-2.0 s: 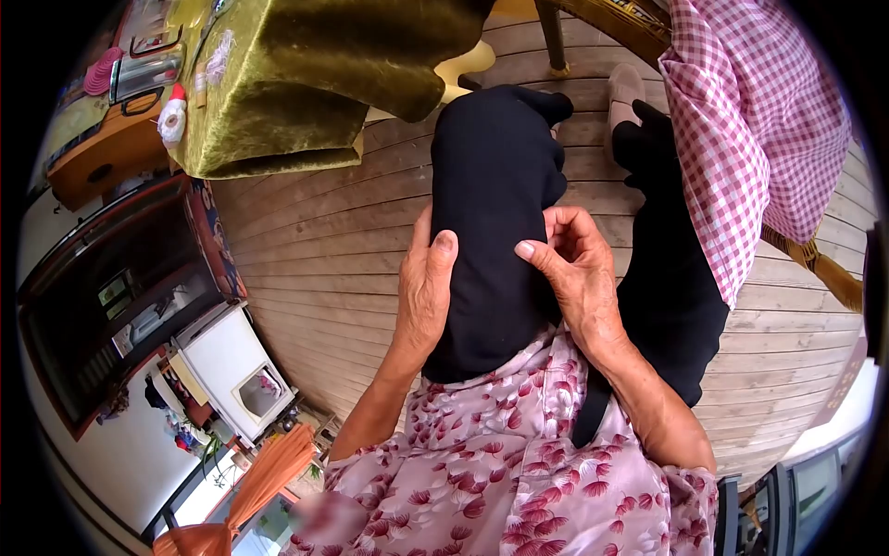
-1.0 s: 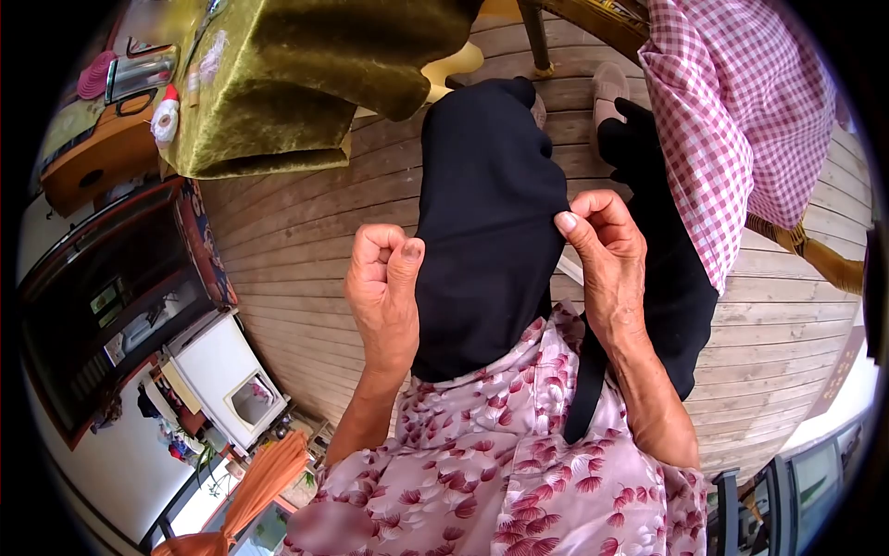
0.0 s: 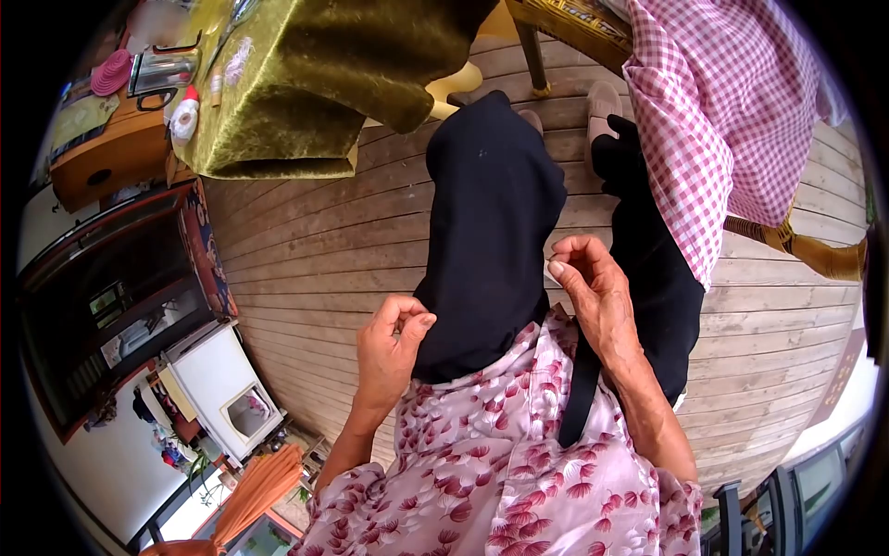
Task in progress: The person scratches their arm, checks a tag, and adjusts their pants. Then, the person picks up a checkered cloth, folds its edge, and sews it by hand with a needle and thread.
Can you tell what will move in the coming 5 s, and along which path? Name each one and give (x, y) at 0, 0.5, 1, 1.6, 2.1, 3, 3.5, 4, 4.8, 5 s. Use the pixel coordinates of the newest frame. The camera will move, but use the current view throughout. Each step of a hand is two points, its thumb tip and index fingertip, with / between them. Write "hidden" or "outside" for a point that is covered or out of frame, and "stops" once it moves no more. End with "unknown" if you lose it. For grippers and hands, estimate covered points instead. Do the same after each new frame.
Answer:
left hand: (428, 312)/(418, 316) (504, 245)/(423, 153) (415, 218)/(372, 181) (427, 214)/(376, 179) (426, 213)/(378, 177) (424, 212)/(377, 176) (411, 209)/(377, 178) (404, 206)/(380, 180) (420, 219)/(389, 188) (456, 240)/(407, 196)
right hand: (551, 268)/(557, 256) (486, 276)/(514, 235) (523, 250)/(526, 257) (538, 239)/(538, 242) (541, 239)/(539, 244) (538, 243)/(535, 247) (542, 240)/(538, 241) (555, 232)/(546, 229) (598, 378)/(594, 363) (725, 342)/(716, 328)

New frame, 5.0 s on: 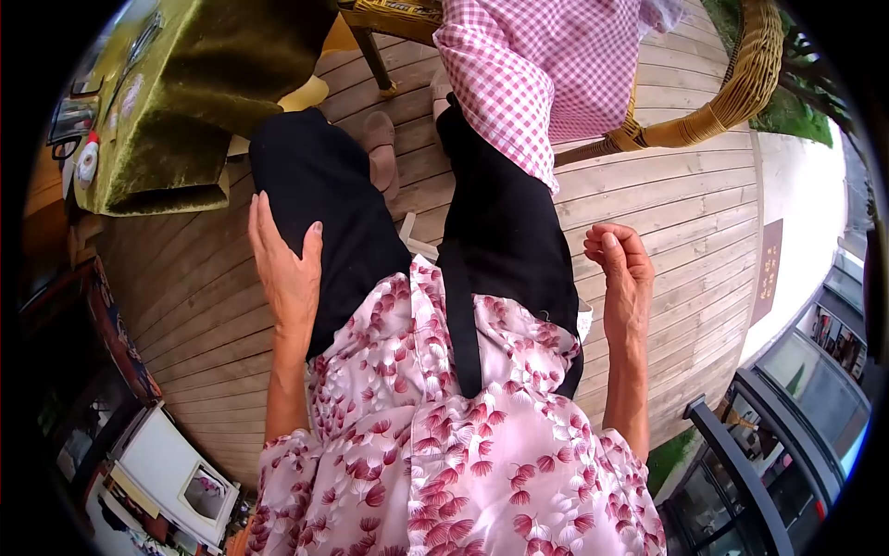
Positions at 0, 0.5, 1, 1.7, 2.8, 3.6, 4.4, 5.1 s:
pink and white checkered cloth: (539, 72) (539, 72) (539, 72) outside outside (438, 128) (475, 160) (486, 169)
left hand: (312, 221)/(264, 190) (454, 241)/(437, 230) (441, 271)/(432, 251) (418, 253)/(418, 219) unknown
right hand: (600, 236)/(588, 229) (611, 238)/(604, 241) (530, 204)/(561, 168) (617, 15)/(612, 27) (773, 75)/(751, 68) (422, 398)/(396, 365) (569, 266)/(568, 253) (593, 249)/(586, 239)

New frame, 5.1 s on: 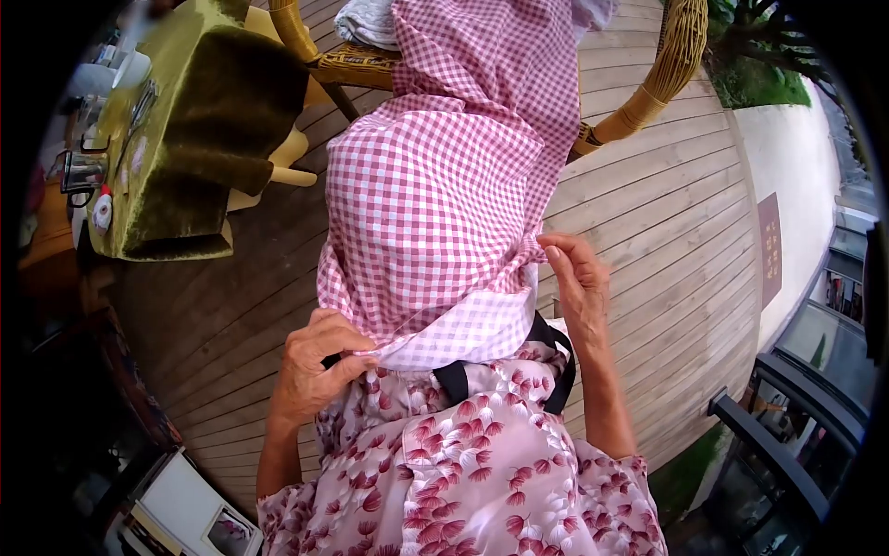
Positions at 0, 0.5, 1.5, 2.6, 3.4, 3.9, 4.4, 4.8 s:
pink and white checkered cloth: (444, 195) (452, 190) (444, 161) (444, 161) (444, 161) (444, 161) (444, 161) (446, 149)
left hand: (378, 363)/(372, 349) (359, 370)/(356, 359) (385, 294)/(380, 270) (279, 271)/(310, 289) (315, 292)/(341, 295) (319, 300)/(328, 294) (302, 276)/(311, 265) (337, 308)/(334, 284)
right hand: (549, 250)/(541, 242) (567, 231)/(560, 224) (576, 173)/(568, 188) (382, 281)/(376, 278) (538, 202)/(527, 201) (776, 281)/(759, 271) (697, 319)/(676, 286) (352, 325)/(355, 313)

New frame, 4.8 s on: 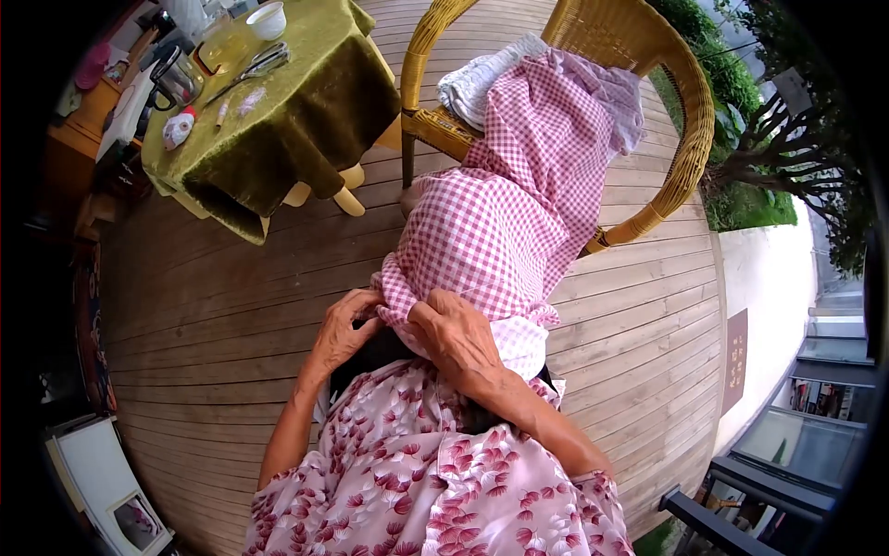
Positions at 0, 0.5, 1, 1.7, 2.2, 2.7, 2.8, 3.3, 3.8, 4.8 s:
pink and white checkered cloth: (497, 222) (515, 207) (470, 265) (466, 230) (480, 233) stops
left hand: (380, 322)/(382, 301) (449, 340)/(442, 305) (238, 396)/(259, 376) (345, 317)/(352, 317) (319, 297)/(325, 295) (328, 291)/(331, 288) (333, 290)/(337, 283) (424, 300)/(424, 285) (426, 316)/(429, 302) (432, 312)/(434, 301)
right hand: (411, 332)/(419, 321) (464, 389)/(495, 382) (623, 353)/(654, 337) (544, 317)/(551, 312) (536, 321)/(543, 314) (517, 313)/(523, 304) (509, 313)/(516, 298) (485, 308)/(493, 291) (482, 306)/(489, 296) (528, 285)/(508, 286)

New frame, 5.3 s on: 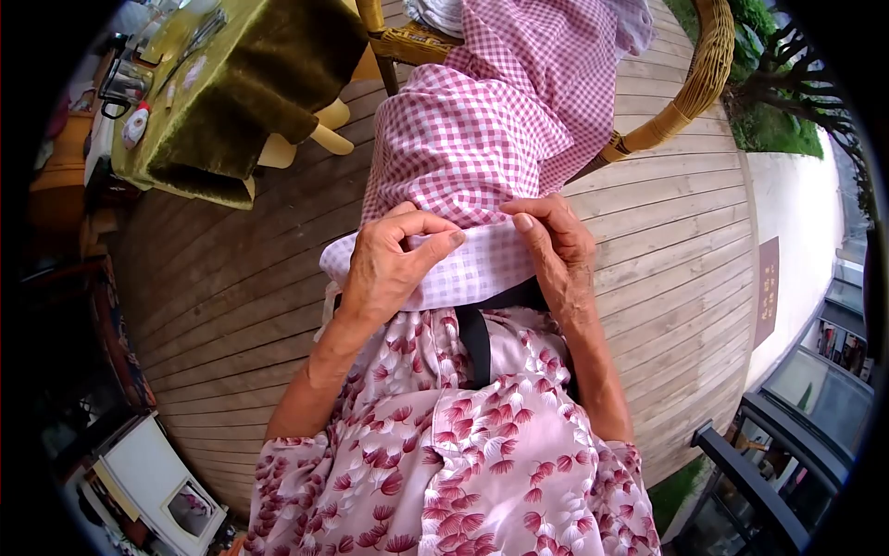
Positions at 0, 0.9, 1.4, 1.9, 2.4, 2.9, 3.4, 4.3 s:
left hand: (457, 243)/(454, 232) (451, 247)/(454, 236) (442, 248)/(448, 238) (440, 243)/(445, 237) (436, 243)/(446, 234) (440, 243)/(447, 238) (436, 244)/(446, 235) (438, 247)/(435, 237)
right hand: (519, 214)/(511, 207) (513, 210)/(514, 195) (472, 257)/(467, 251) (477, 250)/(477, 250) (461, 257)/(460, 251) (462, 255)/(461, 247) stops

